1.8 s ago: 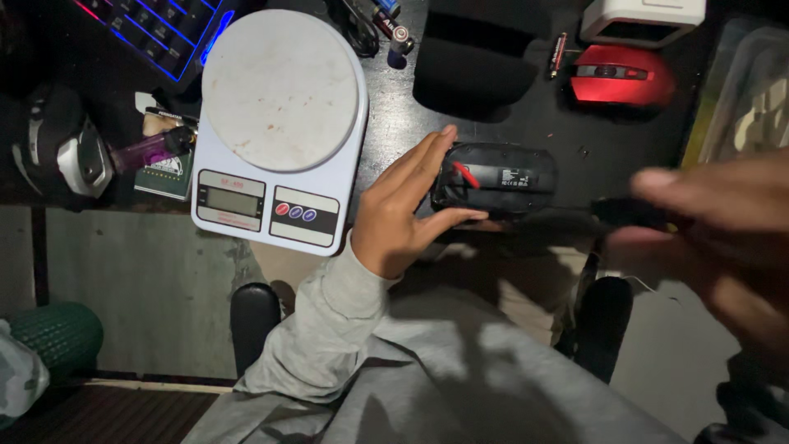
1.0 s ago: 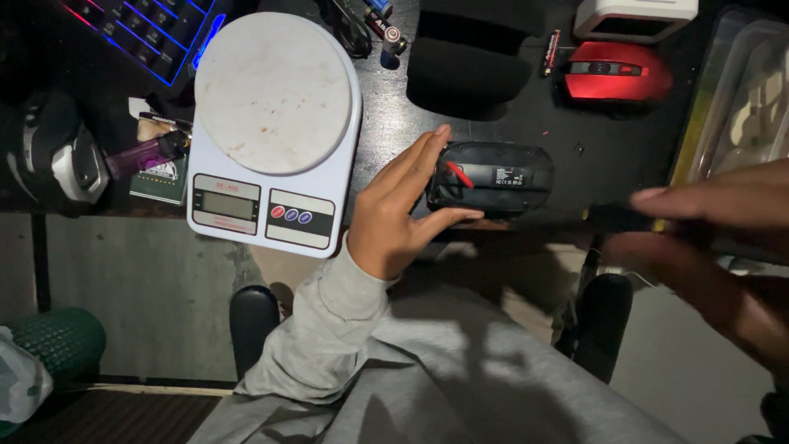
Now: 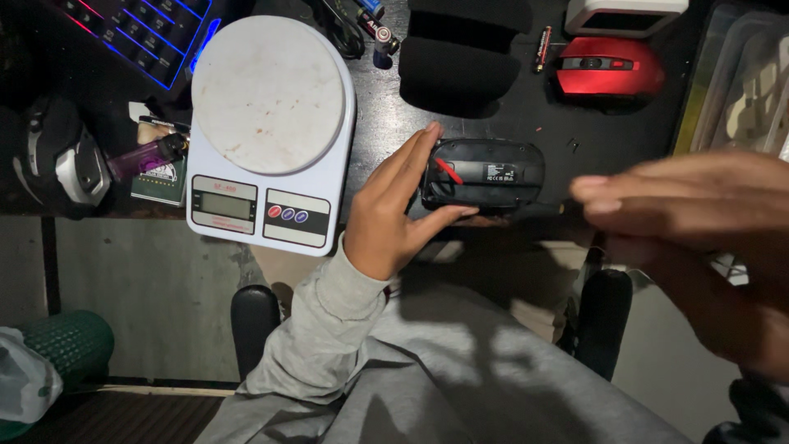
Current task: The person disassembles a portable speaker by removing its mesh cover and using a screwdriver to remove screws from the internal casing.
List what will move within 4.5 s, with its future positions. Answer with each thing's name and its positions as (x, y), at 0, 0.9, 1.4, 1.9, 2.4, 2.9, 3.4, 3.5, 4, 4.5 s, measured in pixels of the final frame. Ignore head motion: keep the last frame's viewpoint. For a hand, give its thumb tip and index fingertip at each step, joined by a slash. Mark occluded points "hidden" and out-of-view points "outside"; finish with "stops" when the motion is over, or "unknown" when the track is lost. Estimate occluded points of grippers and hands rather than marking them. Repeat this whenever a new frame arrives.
black screwdriver with yellow markings: (570, 208) (579, 198) (583, 197) (591, 204) (600, 187) (574, 198) (591, 196) (590, 195) (590, 200) (589, 192)
right hand: (624, 246)/(609, 215) (595, 253)/(603, 202) (600, 230)/(619, 184) (580, 231)/(614, 172) (574, 208)/(629, 161) (575, 226)/(598, 182) (580, 227)/(623, 176) (587, 218)/(624, 176) (590, 221)/(624, 186) (586, 213)/(618, 178)

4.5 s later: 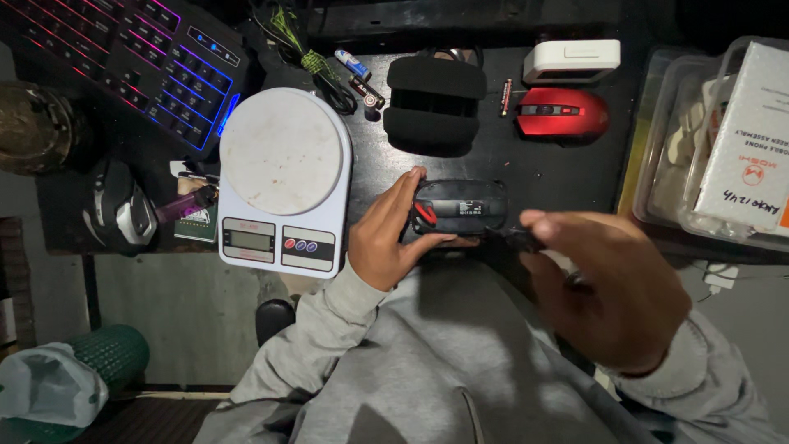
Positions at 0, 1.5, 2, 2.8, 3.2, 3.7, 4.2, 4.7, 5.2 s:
black screwdriver with yellow markings: (523, 239) (524, 245) (524, 238) (535, 244) (506, 245) hidden hidden hidden (617, 168)
right hand: (525, 254)/(539, 231) (534, 261)/(543, 246) (535, 246)/(548, 239) (536, 264)/(570, 239) (522, 262)/(540, 229) (487, 238)/(499, 228) (520, 215)/(526, 206) (544, 184)/(547, 175) (598, 182)/(623, 132)

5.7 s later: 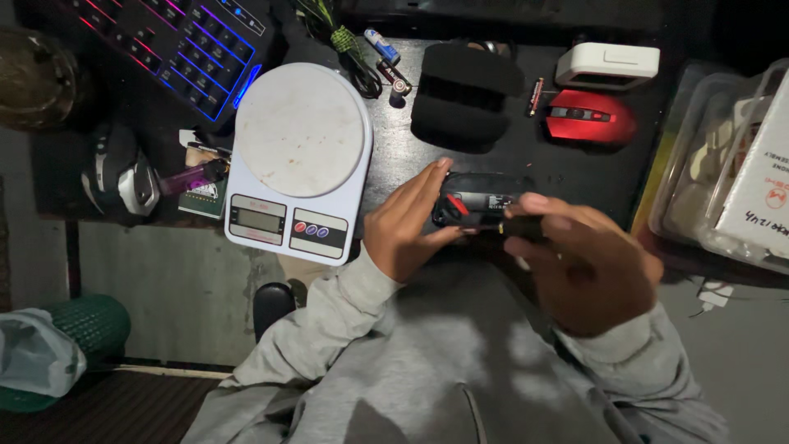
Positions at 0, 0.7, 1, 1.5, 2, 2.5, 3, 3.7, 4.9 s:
black screwdriver with yellow markings: (518, 227) (507, 223) (508, 219) (492, 229) hidden hidden hidden (488, 218) hidden
black portable speaker body with red wire: (482, 202) (483, 203) (483, 203) (485, 202) (481, 198) (475, 192) (486, 193) (458, 202) (487, 200)
left hand: (464, 230)/(444, 160) (462, 232)/(443, 161) (463, 233)/(444, 161) (455, 233)/(444, 161) (452, 233)/(445, 161) (455, 226)/(446, 163) (451, 227)/(446, 164) (459, 223)/(446, 159) (446, 223)/(447, 164)
right hand: (520, 239)/(559, 217) (503, 233)/(539, 211) (506, 232)/(539, 208) (485, 251)/(516, 221) (493, 249)/(496, 256) (494, 242)/(486, 238) (526, 237)/(484, 258) (492, 241)/(489, 203) (501, 249)/(505, 260)

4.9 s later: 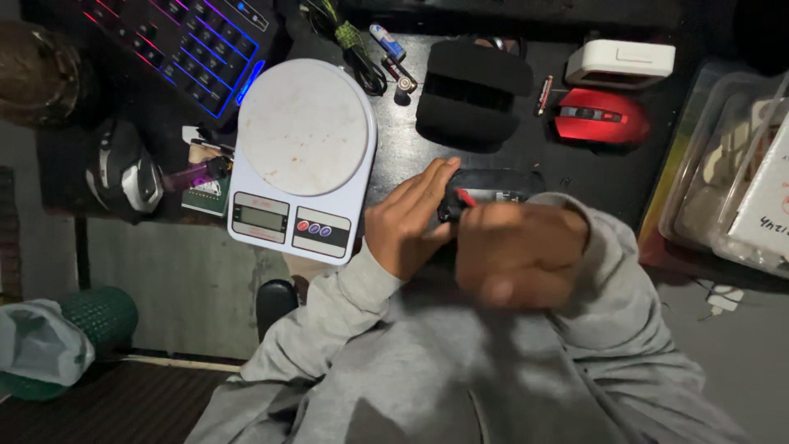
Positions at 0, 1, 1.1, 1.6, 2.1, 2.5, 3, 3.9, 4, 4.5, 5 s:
black portable speaker body with red wire: (491, 194) (470, 190) (465, 189) (477, 185) (448, 189) (469, 181) (455, 185) (473, 187) (479, 186) stops
right hand: (505, 245)/(509, 256) (511, 238)/(491, 223) (516, 235)/(487, 228) (522, 232)/(513, 255) (491, 222)/(473, 220) (487, 234)/(523, 254) (495, 248)/(502, 249) (499, 231)/(497, 191) (498, 226)/(499, 190) (484, 234)/(496, 194) (486, 234)/(498, 207)

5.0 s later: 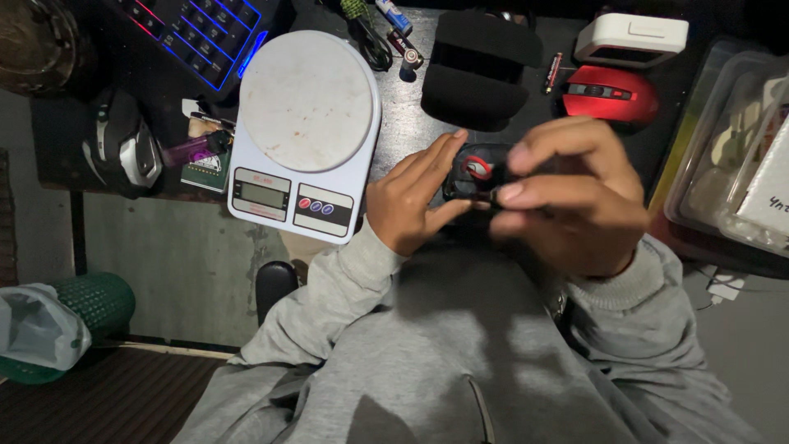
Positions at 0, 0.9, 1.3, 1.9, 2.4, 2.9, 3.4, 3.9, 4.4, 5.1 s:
black screwdriver with yellow markings: (494, 197) (502, 207) (503, 196) (510, 215) (503, 213) (506, 217) (487, 216) (505, 216) (490, 221) (507, 198)
black portable speaker body with red wire: (491, 171) (478, 170) (476, 178) (480, 175) (481, 176) (481, 174) (484, 165) (491, 167) stops
right hand: (499, 212)/(512, 184) (496, 219)/(494, 179) (506, 207)/(510, 174) (492, 224)/(513, 188) (505, 212)/(514, 187) (496, 230)/(503, 192) (503, 216)/(499, 200) (495, 225)/(513, 188) (496, 222)/(503, 202) (506, 205)/(523, 176)

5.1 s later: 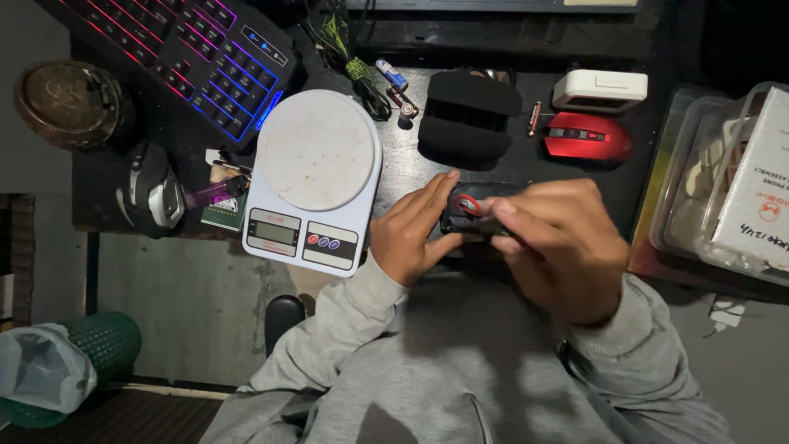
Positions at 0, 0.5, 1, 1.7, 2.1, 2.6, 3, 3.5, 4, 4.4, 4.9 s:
black screwdriver with yellow markings: (491, 228) (484, 233) (510, 224) (503, 235) (489, 232) (492, 235) (495, 226) (499, 229) (494, 227) (491, 232) (487, 232)
right hand: (491, 234)/(503, 209) (488, 239)/(500, 222) (505, 225)/(516, 205) (482, 244)/(513, 213) (490, 238)/(497, 220) (486, 237)/(502, 220) (506, 230)/(511, 210) (495, 232)/(514, 211) (495, 235)/(509, 215) stops

